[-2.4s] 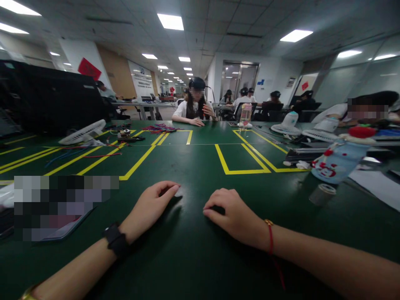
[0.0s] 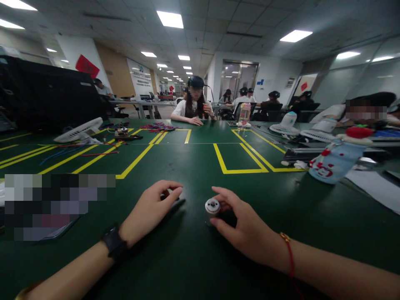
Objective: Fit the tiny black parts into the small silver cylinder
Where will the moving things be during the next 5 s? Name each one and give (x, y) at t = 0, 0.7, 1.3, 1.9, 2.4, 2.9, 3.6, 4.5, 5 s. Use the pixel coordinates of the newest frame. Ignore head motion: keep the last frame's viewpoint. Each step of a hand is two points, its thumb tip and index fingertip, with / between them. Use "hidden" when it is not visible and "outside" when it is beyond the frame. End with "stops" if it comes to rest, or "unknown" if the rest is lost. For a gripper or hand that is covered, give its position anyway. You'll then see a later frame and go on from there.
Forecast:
small silver cylinder: (212, 209) (217, 209) (303, 189) (322, 198) (322, 198) (322, 198) (240, 201) (213, 206) (215, 206)
tiny black ring part: (213, 203) (208, 212) (204, 219) hidden hidden hidden hidden (213, 199) (209, 207)
left hand: (184, 189)/(186, 189) (204, 216)/(206, 215) (175, 182)/(177, 184) (175, 183)/(176, 187) (175, 183)/(176, 189) (175, 183)/(177, 189) (178, 185)/(179, 189) (213, 192)/(216, 194) (206, 214)/(209, 212)
right hand: (214, 224)/(210, 192) (219, 223)/(215, 196) (299, 194)/(305, 180) (208, 218)/(205, 216) (331, 185)/(333, 187) (327, 189)/(327, 185) (248, 206)/(241, 184) (215, 220)/(214, 195) (217, 220)/(215, 194)

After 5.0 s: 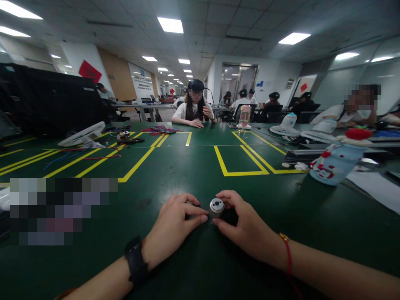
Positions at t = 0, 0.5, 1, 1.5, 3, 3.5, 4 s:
small silver cylinder: (216, 208) (273, 191) (324, 192) (326, 193) hidden (327, 196) (327, 196)
tiny black ring part: (210, 210) (206, 217) (206, 217) (206, 217) hidden hidden hidden
left hand: (208, 216)/(211, 215) (192, 198)/(194, 197) (191, 198)/(193, 196) (191, 198)/(194, 197) (189, 198)/(193, 197) (188, 199)/(192, 201) (174, 191)/(179, 193)
right hand: (219, 222)/(216, 197) (271, 196)/(272, 178) (317, 194)/(325, 184) (319, 195)/(326, 184) (312, 179)/(317, 177) (333, 186)/(335, 186) (337, 194)/(333, 186)

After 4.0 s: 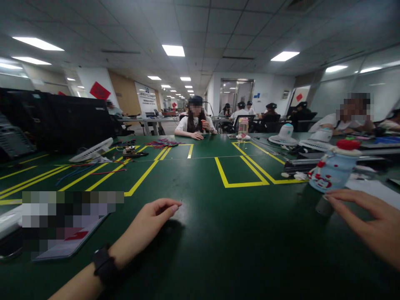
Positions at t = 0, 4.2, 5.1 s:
small silver cylinder: (325, 206) (225, 226) (223, 225)
left hand: (178, 204)/(182, 206) (127, 200)/(126, 192) (212, 227)/(215, 230)
right hand: (332, 203)/(329, 196) (224, 241)/(219, 214) (222, 242)/(221, 219)

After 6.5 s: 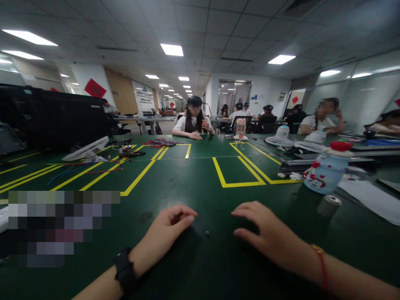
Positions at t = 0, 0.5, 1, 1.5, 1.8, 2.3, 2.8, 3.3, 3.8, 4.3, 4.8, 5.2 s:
small silver cylinder: (329, 205) (329, 205) (329, 205) (327, 206) (268, 206) (221, 225) stops
tiny black ring part: (207, 233) hidden hidden hidden hidden (220, 222) hidden hidden hidden hidden hidden hidden
left hand: (195, 216)/(197, 217) (196, 215)/(197, 216) (197, 216)/(197, 217) (196, 216)/(197, 218) (198, 218)/(200, 218) (211, 220)/(214, 216) (221, 220)/(224, 220) (220, 220)/(224, 223) (213, 216)/(215, 218) (209, 235)/(214, 234) (209, 233)/(214, 229) (208, 233)/(213, 230)
right hand: (243, 230)/(237, 211) (315, 187)/(320, 187) (332, 196)/(339, 197) (333, 200)/(336, 194) (275, 210)/(268, 193) (223, 238)/(220, 215) (222, 240)/(218, 221) (223, 241)/(219, 223) (224, 241)/(220, 224) (224, 240)/(219, 223) (224, 242)/(220, 223) (222, 243)/(219, 221)

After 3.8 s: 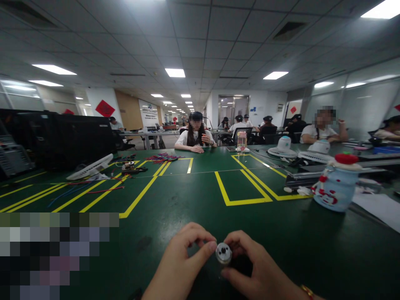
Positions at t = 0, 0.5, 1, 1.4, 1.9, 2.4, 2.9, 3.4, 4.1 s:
left hand: (216, 243)/(218, 246) (213, 267)/(218, 265) (213, 264)/(218, 258) (211, 263)/(217, 260) (211, 265)/(216, 262) (211, 265)/(215, 260) (212, 264)/(217, 258) (211, 267)/(214, 266) (214, 267)/(215, 267)

